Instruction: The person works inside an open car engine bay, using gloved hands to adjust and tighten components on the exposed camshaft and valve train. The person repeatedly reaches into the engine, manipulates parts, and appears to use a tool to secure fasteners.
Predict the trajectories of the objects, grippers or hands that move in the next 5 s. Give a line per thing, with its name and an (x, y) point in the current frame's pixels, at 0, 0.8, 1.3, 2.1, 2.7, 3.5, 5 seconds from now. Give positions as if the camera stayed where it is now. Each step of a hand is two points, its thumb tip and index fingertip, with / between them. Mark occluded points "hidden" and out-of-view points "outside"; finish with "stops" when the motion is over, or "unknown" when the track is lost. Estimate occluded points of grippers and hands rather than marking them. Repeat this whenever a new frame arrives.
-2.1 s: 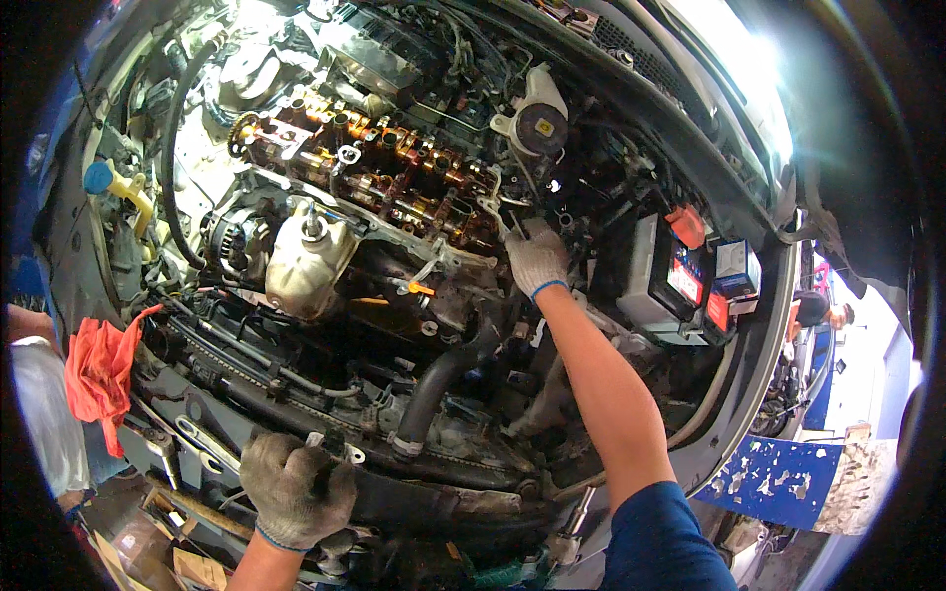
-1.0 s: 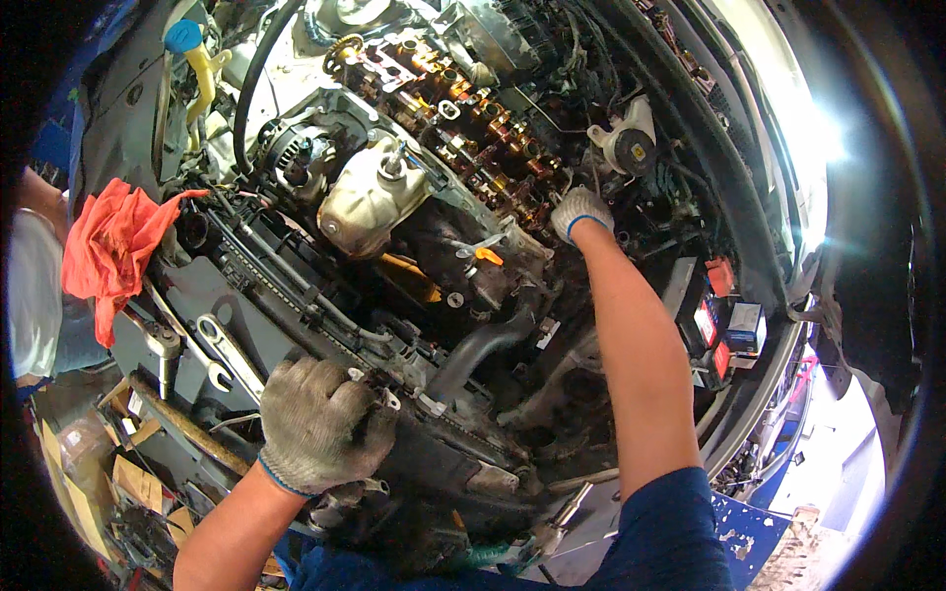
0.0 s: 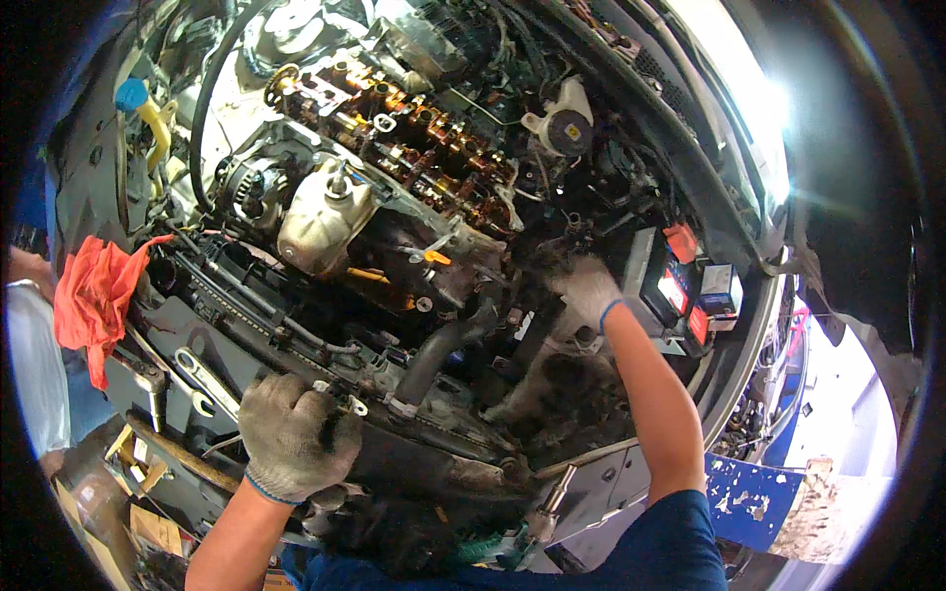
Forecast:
small flat metal tool: hidden (512, 207) (507, 201) (500, 192) (491, 187) hidden hidden
right hand: (560, 285)/(550, 271) (509, 219)/(510, 211) (503, 208)/(502, 201) (509, 202)/(513, 200) (504, 196)/(510, 196) (544, 244)/(542, 230) (506, 198)/(505, 202)

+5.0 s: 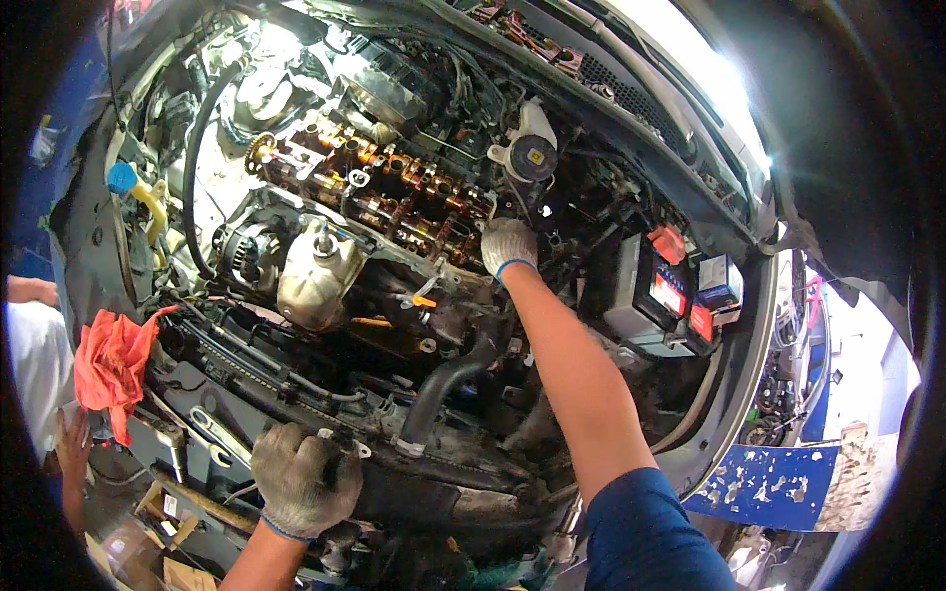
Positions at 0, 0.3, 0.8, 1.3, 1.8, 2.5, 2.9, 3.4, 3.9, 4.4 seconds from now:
small flat metal tool: hidden hidden (500, 310) (525, 417) (526, 421) (521, 415) (519, 415) (516, 412) (502, 418) (514, 416)
left hand: (342, 457)/(327, 453) (343, 450)/(325, 452) (352, 472)/(346, 449) (442, 215)/(450, 208) (455, 208)/(453, 206) (450, 205)/(447, 204) (482, 211)/(469, 207) (523, 275)/(523, 278) (492, 275)/(500, 271) (471, 201)/(475, 192)
right hand: (490, 231)/(491, 234) (488, 234)/(493, 236) (497, 312)/(511, 305) (526, 443)/(536, 419) (523, 447)/(532, 424) (517, 439)/(527, 416) (517, 439)/(526, 417) (511, 437)/(520, 416) (500, 445)/(509, 423) (519, 441)/(526, 421)

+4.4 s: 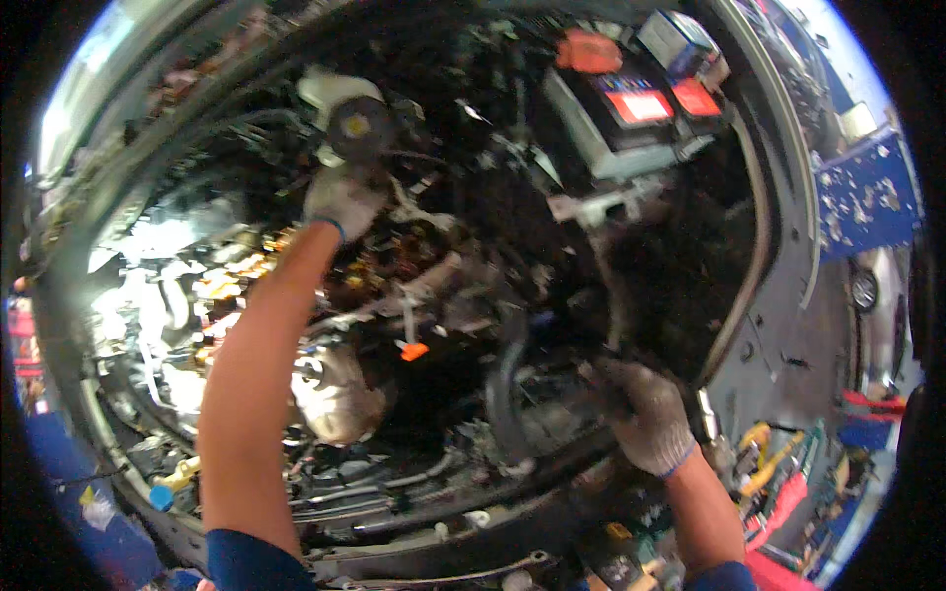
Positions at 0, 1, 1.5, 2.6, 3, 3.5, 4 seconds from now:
small flat metal tool: (587, 369) (631, 345) (630, 347) (556, 272) (403, 192) hidden hidden
left hand: (375, 196)/(372, 184) (383, 192)/(388, 190) (386, 192)/(390, 188) (410, 240)/(406, 237) (379, 176)/(387, 165) (387, 172)/(396, 160) (389, 170)/(400, 159)
right hand: (608, 390)/(602, 364) (632, 369)/(638, 345) (639, 369)/(638, 345) (577, 322)/(569, 275) (415, 203)/(423, 195) (414, 201)/(416, 195) (415, 203)/(425, 197)

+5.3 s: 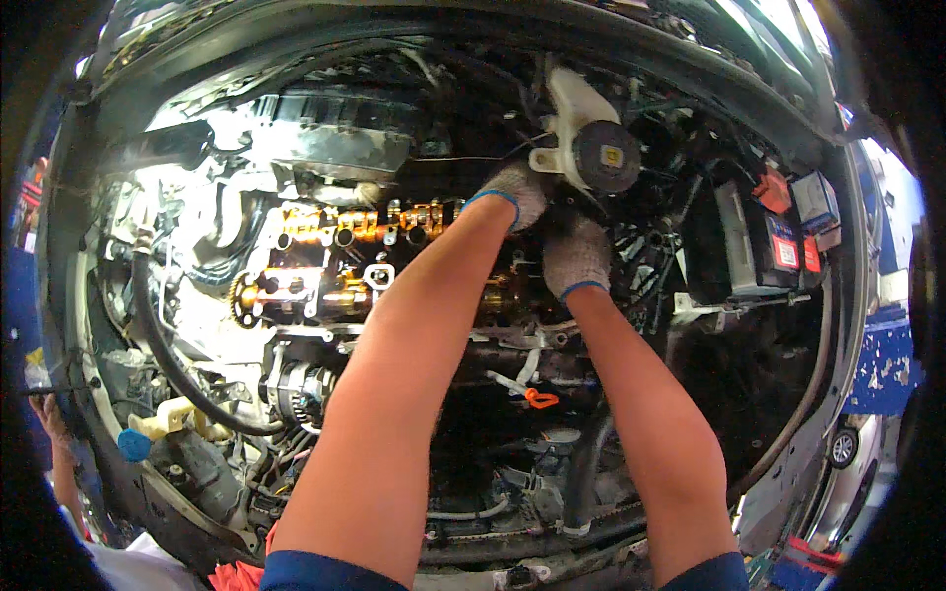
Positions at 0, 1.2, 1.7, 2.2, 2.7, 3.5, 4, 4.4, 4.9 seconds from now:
small flat metal tool: hidden hidden hidden hidden hidden (760, 357) (754, 435) (687, 388) (419, 291)
left hand: (528, 205)/(535, 197) (529, 196)/(529, 196) (516, 202)/(515, 199) (512, 204)/(512, 200) (508, 196)/(508, 190) (690, 410)/(688, 394) (690, 445)/(679, 436) (640, 502)/(607, 491) (538, 503)/(513, 487)
right hand: (557, 234)/(554, 226) (555, 240)/(556, 221) (551, 229)/(548, 217) (551, 218)/(552, 209) (550, 219)/(555, 214) (763, 393)/(763, 367) (754, 457)/(755, 434) (699, 433)/(697, 403) (419, 302)/(430, 291)

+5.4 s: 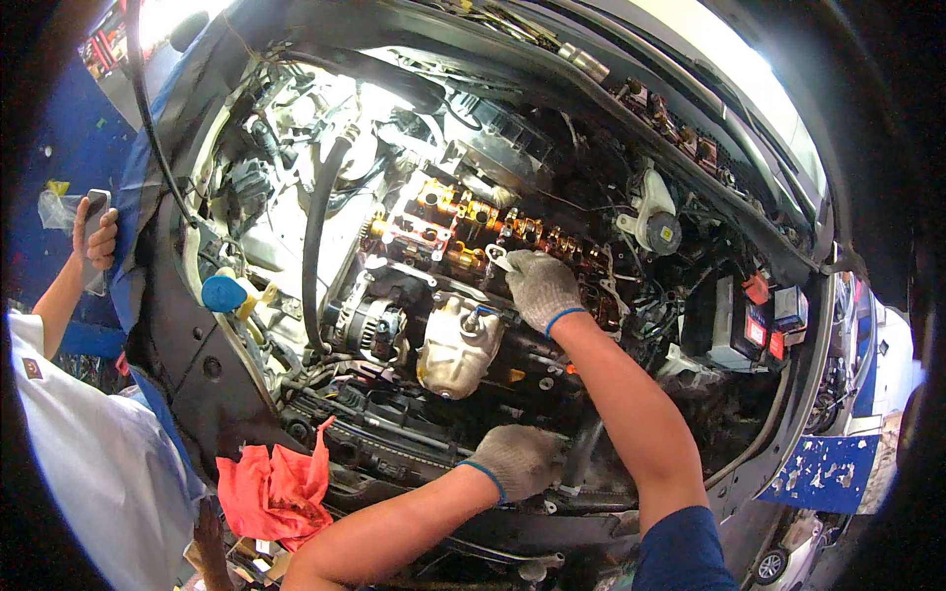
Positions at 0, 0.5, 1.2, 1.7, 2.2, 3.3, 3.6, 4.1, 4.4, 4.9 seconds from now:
small flat metal tool: (504, 262) (500, 261) (509, 262) (576, 333) (657, 438) (648, 469) (652, 471) (675, 483) (676, 510) (675, 544)
left hand: (559, 467)/(547, 456) (560, 461)/(551, 454) (567, 459)/(551, 453) (579, 469)/(565, 454) (460, 294)/(467, 264) (480, 258)/(467, 259) (454, 258)/(440, 253) (475, 321)/(468, 310) (535, 437)/(526, 431) (569, 578)/(579, 539)
right hand: (510, 275)/(511, 264) (510, 273)/(509, 263) (519, 271)/(521, 264) (580, 341)/(582, 327) (666, 457)/(659, 440) (656, 490)/(653, 473) (654, 495)/(658, 474) (675, 504)/(679, 489) (672, 535)/(684, 512) (667, 565)/(681, 544)

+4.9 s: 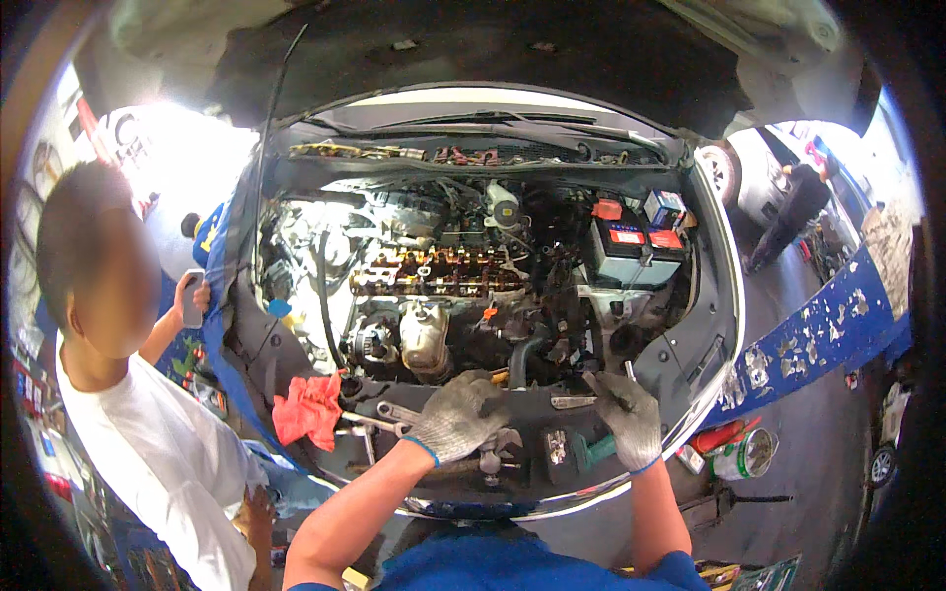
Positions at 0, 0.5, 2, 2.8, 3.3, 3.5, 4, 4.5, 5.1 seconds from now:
small flat metal tool: (588, 378) (584, 377) (519, 272) hidden hidden hidden hidden hidden hidden
left hand: (500, 418)/(496, 386) (497, 443)/(480, 455) (572, 357)/(566, 362) (569, 375)/(567, 380) (572, 368)/(573, 376) (577, 370)/(577, 377) (586, 367)/(588, 376) (595, 357)/(597, 365) (604, 376)/(609, 383)
right hand: (599, 402)/(597, 378) (591, 413)/(593, 380) (521, 276)/(524, 267) (523, 272)/(525, 272) (521, 270)/(527, 270) (523, 271)/(529, 274) (526, 267)/(530, 273) (524, 266)/(524, 269) (524, 264)/(529, 263)

